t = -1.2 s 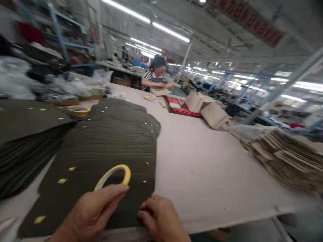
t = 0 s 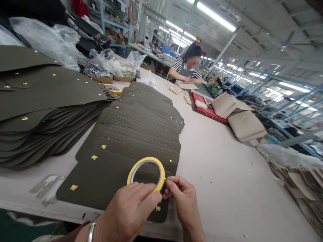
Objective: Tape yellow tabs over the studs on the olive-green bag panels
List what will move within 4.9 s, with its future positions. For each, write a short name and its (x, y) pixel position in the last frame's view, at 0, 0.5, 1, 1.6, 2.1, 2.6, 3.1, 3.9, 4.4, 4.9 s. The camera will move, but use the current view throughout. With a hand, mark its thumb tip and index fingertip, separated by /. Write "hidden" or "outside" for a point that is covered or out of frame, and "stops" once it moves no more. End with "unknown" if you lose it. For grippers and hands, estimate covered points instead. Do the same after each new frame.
yellow tape roll: (146, 176) (141, 174) (141, 174) (139, 177) (140, 182) (141, 178) (143, 173) (142, 172) (150, 172) (152, 170)
olive-green bag panel: (114, 185) (114, 185) (114, 185) (104, 194) (101, 198) (101, 198) (101, 198) (101, 198) (105, 202) (101, 202)
olive-green bag panel: (126, 153) (126, 153) (126, 153) (126, 153) (126, 153) (126, 153) (126, 153) (126, 153) (124, 170) (123, 171)
yellow tape tab: (166, 180) (159, 174) (159, 187) stops
yellow tape tab: hidden hidden hidden hidden hidden hidden (171, 185) (166, 183) (163, 191) hidden
left hand: (153, 199)/(159, 201) (149, 192)/(150, 197) (148, 193)/(150, 195) (145, 196)/(158, 188) (147, 203)/(160, 185) (152, 197)/(153, 205) (151, 190)/(153, 192) (150, 187)/(153, 191) (158, 189)/(161, 191) (160, 186)/(165, 174)
right hand: (167, 180)/(166, 183) (165, 179)/(162, 183) (168, 185)/(165, 189) (161, 190)/(159, 196) (161, 197)/(150, 198) (166, 200)/(158, 204) (172, 184)/(171, 189) (170, 187)/(167, 190) (168, 191)/(163, 194) (168, 191)/(162, 186)

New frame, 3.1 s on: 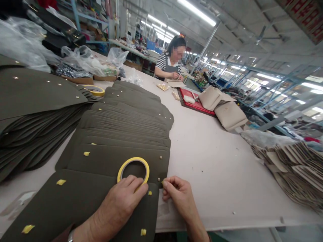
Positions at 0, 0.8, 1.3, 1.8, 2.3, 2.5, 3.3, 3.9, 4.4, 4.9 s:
yellow tape roll: (133, 174) (132, 173) (140, 172) (141, 170) (140, 168) (137, 169) (139, 167) (138, 164) (141, 165) (140, 166)
olive-green bag panel: (86, 212) (86, 212) (92, 211) (90, 212) (90, 212) (90, 212) (90, 212) (85, 202) (80, 204) (80, 204)
olive-green bag panel: (111, 167) (111, 167) (112, 174) (111, 176) (111, 176) (111, 176) (111, 176) (106, 177) (100, 196) (100, 196)
yellow tape tab: (163, 182) (158, 180) (156, 188) hidden hidden hidden (148, 215) stops
yellow tape tab: hidden hidden hidden hidden hidden hidden (158, 166) (157, 165) (152, 209) (152, 209)
left hand: (142, 189)/(145, 191) (142, 187)/(145, 190) (149, 187)/(153, 189) (150, 184)/(155, 171) (148, 185)/(155, 184) (147, 182)/(149, 189) (147, 180)/(150, 184) (145, 176)/(150, 181) (150, 181)/(155, 165) (150, 184)/(154, 185)
right hand: (164, 180)/(164, 185) (162, 183)/(160, 186) (160, 187)/(156, 191) (159, 188)/(152, 183) (159, 184)/(152, 190) (158, 185)/(152, 188) (160, 168)/(160, 169) (161, 168)/(157, 167) (164, 178)/(159, 171) (160, 184)/(153, 188)

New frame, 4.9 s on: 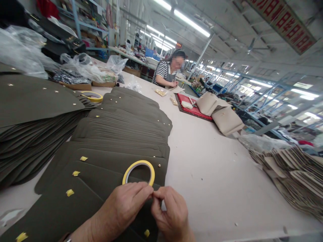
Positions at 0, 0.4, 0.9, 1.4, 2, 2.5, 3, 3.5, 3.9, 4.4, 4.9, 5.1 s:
yellow tape roll: (138, 177) (138, 174) (132, 178) (131, 178) (132, 175) (135, 175) (133, 172) (133, 171) (132, 171) (130, 174) (133, 174) (134, 172)
olive-green bag panel: (73, 225) (73, 225) (73, 225) (73, 225) (62, 233) (69, 224) (69, 224) (69, 224) (69, 224) (69, 224) hidden hidden
olive-green bag panel: (93, 214) (93, 214) (83, 226) (82, 228) (81, 223) (75, 217) stops
olive-green bag panel: (108, 182) (108, 182) (108, 182) (108, 182) (103, 190) stops
yellow tape tab: hidden (162, 181) (155, 190) (152, 191) (152, 198) (153, 205) (153, 205) (153, 205) (153, 205) (153, 205) hidden hidden
left hand: (149, 196)/(153, 197) (147, 194)/(151, 196) (141, 193)/(144, 197) (141, 191)/(144, 196) (144, 191)/(150, 189) (146, 192)/(152, 178) (145, 190)/(146, 195) (141, 185)/(146, 190) (140, 186)/(145, 191) (140, 186)/(145, 190) (144, 190)/(148, 173) (143, 190)/(149, 180)
right hand: (159, 195)/(152, 200) (161, 181)/(160, 184) (158, 190)/(158, 194) (158, 189)/(158, 182) (155, 194)/(152, 198) (157, 190)/(149, 187) (155, 190)/(150, 194) (160, 178)/(159, 182) (160, 177)/(161, 173) (159, 179)/(155, 182) (155, 187)/(148, 181) (152, 188)/(144, 191)

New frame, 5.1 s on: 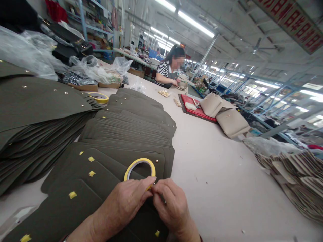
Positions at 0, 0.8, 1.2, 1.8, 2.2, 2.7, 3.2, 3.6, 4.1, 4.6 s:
yellow tape roll: (140, 174) (133, 167) (131, 172) (131, 172) (131, 171) (136, 172) (135, 172) (135, 172) stops
olive-green bag panel: (108, 190) (105, 191) (102, 195) (102, 191) stops
olive-green bag panel: (114, 171) (114, 171) (114, 171) (114, 171) (109, 175) (112, 173) (112, 173) (112, 173) (112, 173) (110, 175)
yellow tape tab: hidden (156, 179) (153, 186) (153, 186) hidden hidden hidden hidden hidden hidden
left hand: (148, 192)/(155, 182) (144, 181)/(145, 186) (140, 187)/(142, 191) (141, 187)/(142, 191) (142, 185)/(145, 188) (144, 190)/(153, 174) unknown
right hand: (158, 191)/(149, 194) (157, 178)/(156, 180) (154, 187)/(152, 193) (158, 188)/(158, 191) (156, 187)/(151, 189) (160, 188)/(154, 181) (157, 187)/(150, 192) (160, 176)/(158, 179) (158, 175)/(155, 178) (159, 177)/(154, 177)

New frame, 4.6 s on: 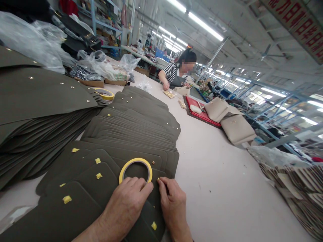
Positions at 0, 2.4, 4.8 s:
left hand: (144, 188)/(148, 194) (150, 193)/(153, 196) unknown

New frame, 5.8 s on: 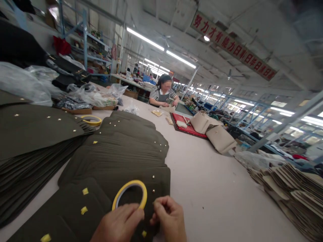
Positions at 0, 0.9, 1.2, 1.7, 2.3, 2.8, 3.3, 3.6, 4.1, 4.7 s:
olive-green bag panel: (108, 195) (108, 195) (104, 204) (102, 206) (100, 210) (100, 210) (102, 209) stops
yellow tape tab: (154, 202) (150, 194) (152, 195) hidden hidden hidden (139, 236) stops
yellow tape tab: hidden hidden hidden hidden hidden hidden (155, 203) (153, 212) hidden hidden
right hand: (154, 204)/(152, 210) (156, 195)/(152, 195) (157, 200)/(153, 201) (149, 209)/(149, 218) (149, 213)/(140, 218) (150, 214)/(145, 221) (156, 201)/(155, 204) (154, 208)/(155, 213) (153, 210)/(153, 207) (153, 211)/(150, 216)

